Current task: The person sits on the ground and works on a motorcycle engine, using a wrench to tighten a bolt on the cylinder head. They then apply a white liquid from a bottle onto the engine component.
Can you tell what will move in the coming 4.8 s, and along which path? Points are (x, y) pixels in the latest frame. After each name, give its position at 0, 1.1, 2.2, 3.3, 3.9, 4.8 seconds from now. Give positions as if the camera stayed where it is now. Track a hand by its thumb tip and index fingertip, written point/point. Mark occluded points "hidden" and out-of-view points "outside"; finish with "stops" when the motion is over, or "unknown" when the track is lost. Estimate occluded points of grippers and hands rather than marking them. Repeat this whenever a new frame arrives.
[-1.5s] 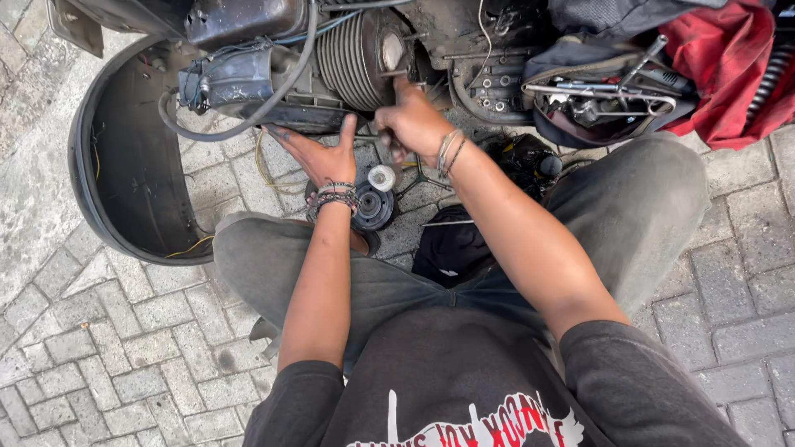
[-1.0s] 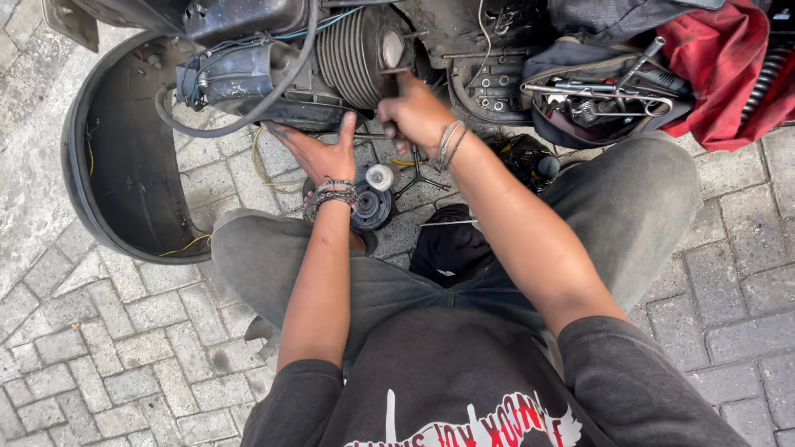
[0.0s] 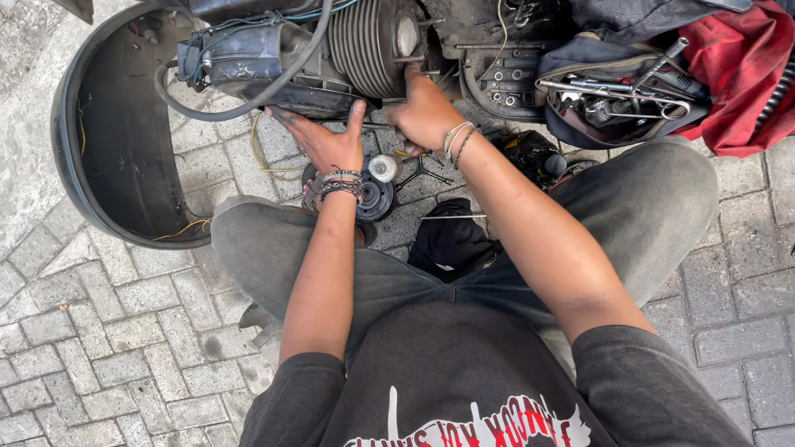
left hand: (358, 103)/(273, 110) (357, 104)/(272, 108) (311, 108)/(270, 111) (296, 112)/(272, 117) (320, 109)/(271, 110) (317, 110)/(267, 111)
right hand: (388, 116)/(393, 82) (387, 115)/(399, 69) (399, 124)/(414, 65) (401, 109)/(416, 53) (404, 121)/(416, 64) (475, 122)/(469, 107)

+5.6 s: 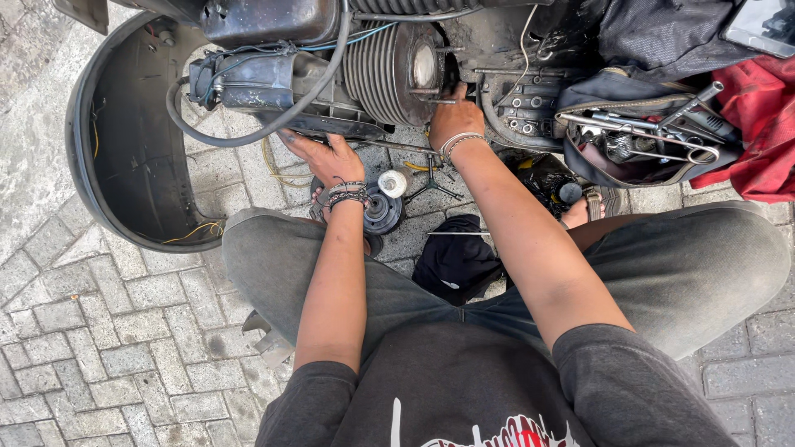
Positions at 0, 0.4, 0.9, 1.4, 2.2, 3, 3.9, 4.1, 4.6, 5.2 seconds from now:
right hand: (445, 125)/(449, 99) (455, 144)/(445, 113) (430, 103)/(430, 92) (419, 136)/(476, 78) (409, 129)/(475, 63) (429, 122)/(484, 62) (412, 130)/(471, 64) (402, 133)/(463, 64) (390, 142)/(449, 71) (389, 126)/(428, 78)

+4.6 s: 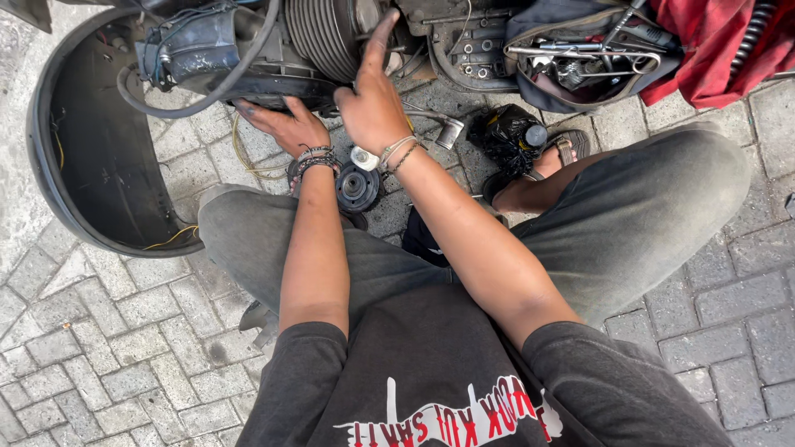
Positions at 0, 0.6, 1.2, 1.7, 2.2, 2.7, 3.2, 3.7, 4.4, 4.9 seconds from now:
small dark piece of sandpaper: hidden hidden (391, 75) (386, 31) (407, 36) (397, 33) (388, 29) (378, 25) stops
right hand: (345, 91)/(390, 6) (342, 76)/(372, 21) (385, 81)/(392, 48) (384, 36)/(387, 28) (381, 39)/(398, 40) (391, 23)/(394, 30) (388, 29)/(393, 35) (386, 26)/(384, 19) (374, 78)/(373, 26) (371, 87)/(370, 35)

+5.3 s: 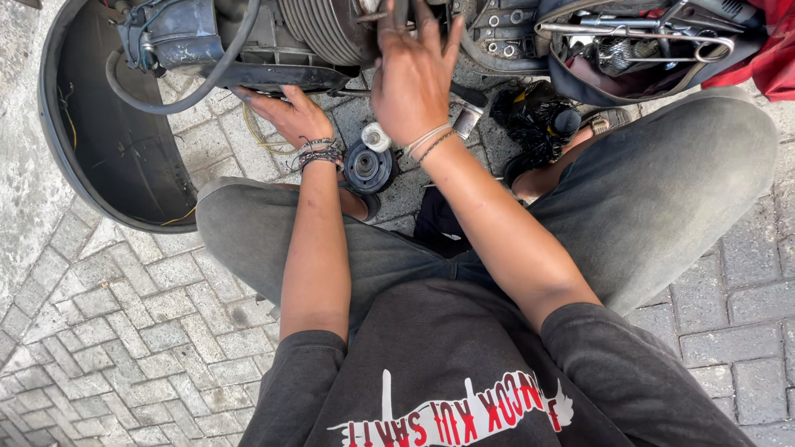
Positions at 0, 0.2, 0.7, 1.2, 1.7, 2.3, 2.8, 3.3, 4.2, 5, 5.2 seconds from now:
small dark piece of sandpaper: (397, 10) (397, 7) (430, 12) (410, 9) (391, 5) (395, 10) (403, 14) (401, 13) (400, 2) (400, 6) (411, 7)
right hand: (387, 75)/(384, 12) (391, 79)/(381, 18) (431, 26)/(415, 7) unknown

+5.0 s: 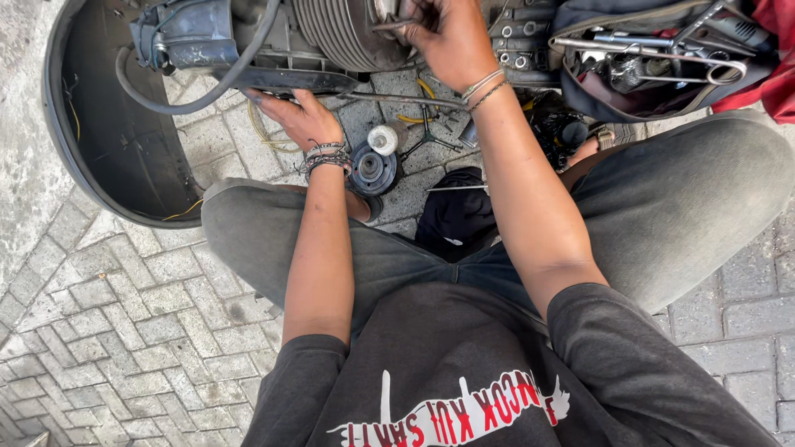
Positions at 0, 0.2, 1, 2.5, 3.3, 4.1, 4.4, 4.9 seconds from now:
small dark piece of sandpaper: (414, 12) (424, 14) (410, 17) hidden hidden (433, 43) (414, 164) (422, 164)

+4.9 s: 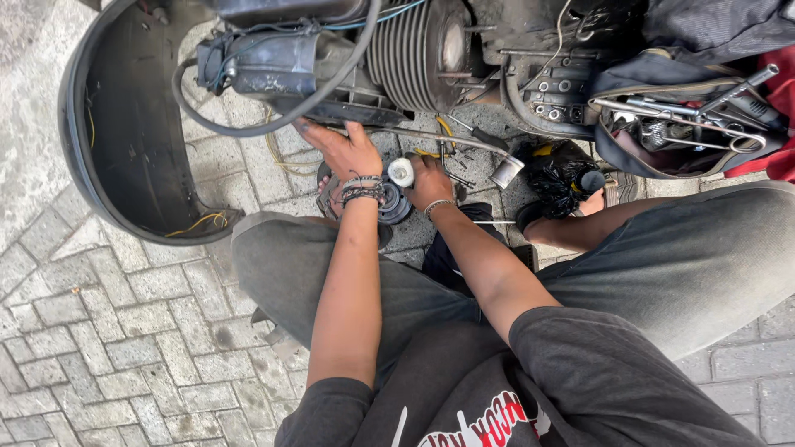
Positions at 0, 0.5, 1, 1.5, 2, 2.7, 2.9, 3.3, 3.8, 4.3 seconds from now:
white squeeze bottle with nozzle: (402, 173) (480, 176) (512, 124) (516, 119) (521, 111) (523, 117) (522, 120) (522, 127) (531, 146) (486, 220)
left hand: (347, 113)/(292, 112) (343, 113)/(293, 112) (340, 117)/(290, 115) (340, 121)/(289, 120) (336, 121)/(289, 121) (333, 124)/(288, 121) (332, 125)/(288, 121) (330, 124)/(286, 120) (323, 123)/(280, 122) (329, 122)/(289, 118)
right hand: (405, 188)/(415, 156) (470, 183)/(486, 153) (481, 114)/(512, 101) (475, 115)/(522, 95) (480, 114)/(528, 84) (482, 128)/(529, 94) (482, 136)/(527, 101) (482, 141)/(528, 107) (496, 166)/(533, 124) (484, 250)/(491, 207)

